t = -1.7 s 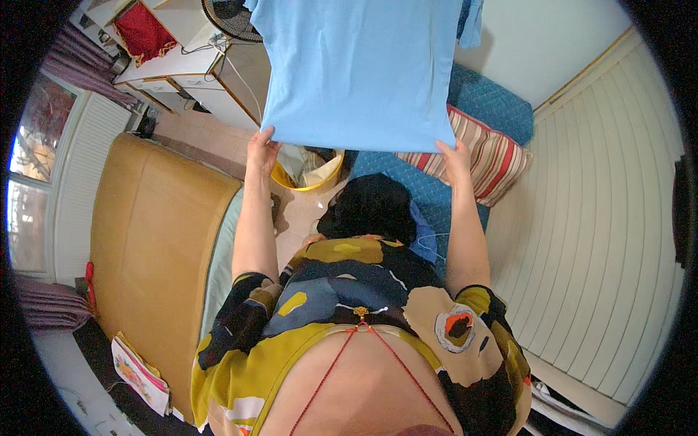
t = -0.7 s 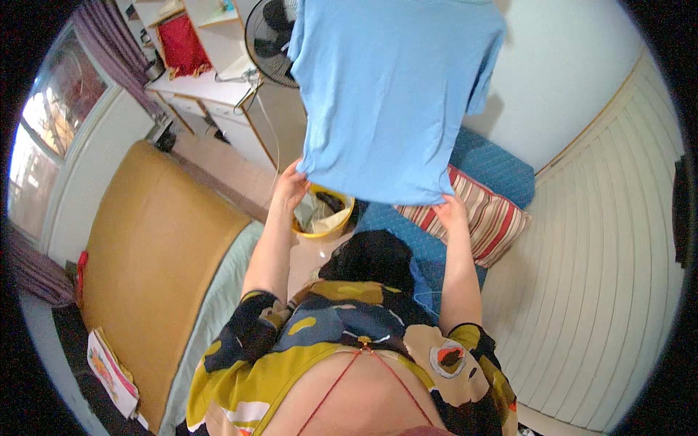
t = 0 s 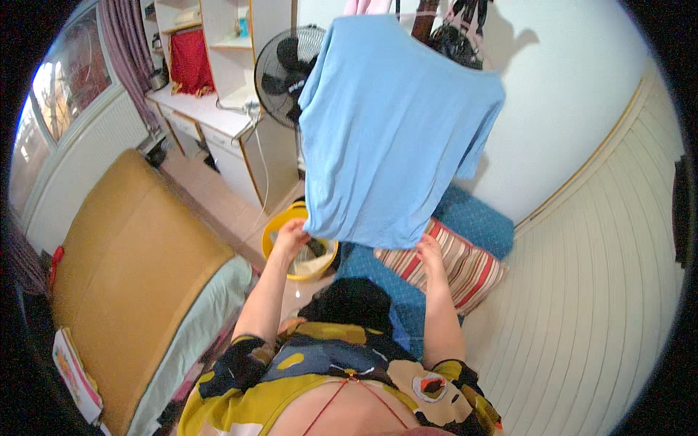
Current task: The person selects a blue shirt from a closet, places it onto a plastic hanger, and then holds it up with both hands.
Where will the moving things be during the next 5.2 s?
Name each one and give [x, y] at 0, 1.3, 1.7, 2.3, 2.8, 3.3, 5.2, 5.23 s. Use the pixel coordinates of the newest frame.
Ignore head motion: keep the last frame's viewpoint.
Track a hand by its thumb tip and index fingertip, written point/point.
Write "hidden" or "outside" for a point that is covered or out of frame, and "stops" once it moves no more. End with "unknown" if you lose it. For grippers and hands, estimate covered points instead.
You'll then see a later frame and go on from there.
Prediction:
light blue T-shirt: [390, 131] [374, 96] [330, 90] [411, 126] [419, 102] [417, 102] [392, 158] [389, 160]
pink clothes hanger: [460, 41] [504, 23] [526, 9] [496, 9] [474, 9] [459, 14] hidden hidden
left hand: [306, 228]/[307, 221] [294, 223]/[300, 220] [300, 218]/[306, 213] [326, 195]/[330, 190] [330, 207]/[337, 203] [325, 209]/[329, 202] [298, 208]/[308, 207] [296, 209]/[306, 208]
right hand: [417, 240]/[418, 232] [411, 3]/outside outside [513, 32]/[505, 21] [498, 29]/[491, 19] [485, 35]/[479, 27] [347, 243]/[342, 242] [344, 241]/[338, 240]

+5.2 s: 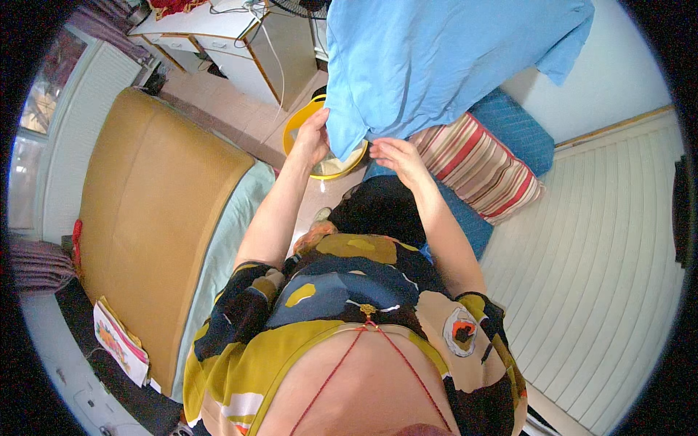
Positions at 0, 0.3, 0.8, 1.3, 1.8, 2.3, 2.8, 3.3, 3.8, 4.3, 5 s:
light blue T-shirt: [436, 54] [434, 64] [432, 62] [449, 51] [451, 47] [441, 39] stops
left hand: [326, 109]/[338, 107] [318, 119]/[332, 115] [303, 110]/[326, 105] [312, 115]/[315, 109] [367, 159]/[342, 128] [334, 109]/[343, 94] [335, 123]/[344, 86] [322, 144]/[327, 100] [315, 145]/[314, 94] [315, 123]/[314, 112] [293, 98]/[293, 90]
right hand: [385, 144]/[377, 142] [369, 137]/[357, 137] [366, 154]/[358, 138] [364, 154]/[364, 126] [369, 135]/[374, 116] [380, 111]/[387, 83] [371, 117]/[366, 117] [391, 96]/[385, 99] [400, 94]/[391, 96] [364, 106]/[360, 113] [380, 111]/[370, 110]

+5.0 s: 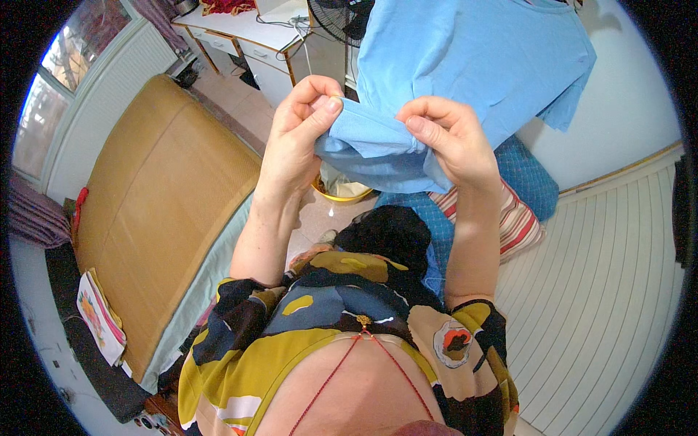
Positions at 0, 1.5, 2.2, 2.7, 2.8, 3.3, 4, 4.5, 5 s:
left hand: [340, 101]/[340, 95] [343, 104]/[346, 96] [332, 105]/[335, 90] [365, 111]/[372, 114] [354, 103]/[364, 111] [341, 95]/[352, 106] [370, 108]/[381, 114] [374, 121]/[383, 118] [381, 117]/[386, 119]
right hand: [408, 123]/[399, 124] [420, 128]/[411, 98] [426, 125]/[417, 97] [405, 126]/[393, 107] [410, 132]/[396, 109] [440, 134]/[423, 103] [399, 128]/[393, 117] [417, 115]/[409, 111] [395, 139]/[391, 128]

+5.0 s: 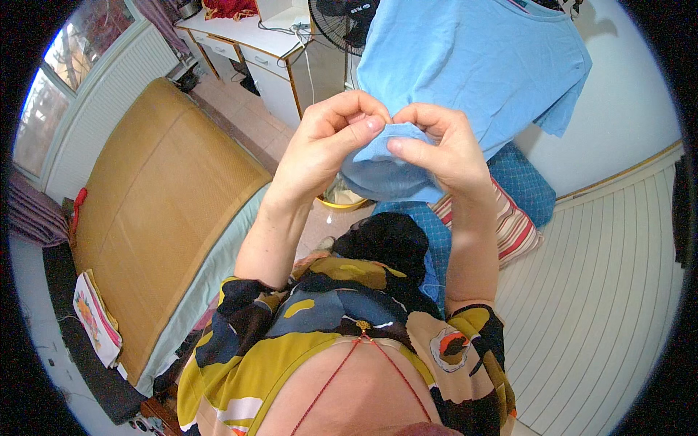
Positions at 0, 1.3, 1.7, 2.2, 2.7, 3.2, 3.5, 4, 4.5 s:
left hand: [382, 121]/[387, 123] [389, 145]/[378, 133] [345, 130]/[334, 132] [359, 130]/[339, 136] [363, 135]/[342, 143] [357, 121]/[329, 133] [356, 115]/[324, 129] [349, 115]/[329, 120] [356, 117]/[357, 110]
right hand: [395, 143]/[391, 132] [408, 142]/[414, 126] [419, 144]/[434, 149] [414, 150]/[428, 146] [401, 161]/[403, 155] [405, 178]/[404, 170] [407, 175]/[409, 170] [413, 169]/[417, 165] [459, 117]/[446, 116]

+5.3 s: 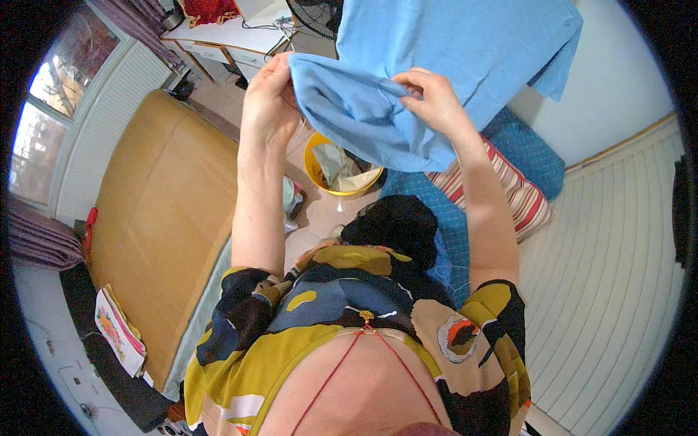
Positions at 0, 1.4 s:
light blue T-shirt: [442, 60] [419, 91]
left hand: [284, 58]/[299, 56] [229, 110]/[240, 100]
right hand: [402, 94]/[397, 82] [466, 167]/[465, 149]

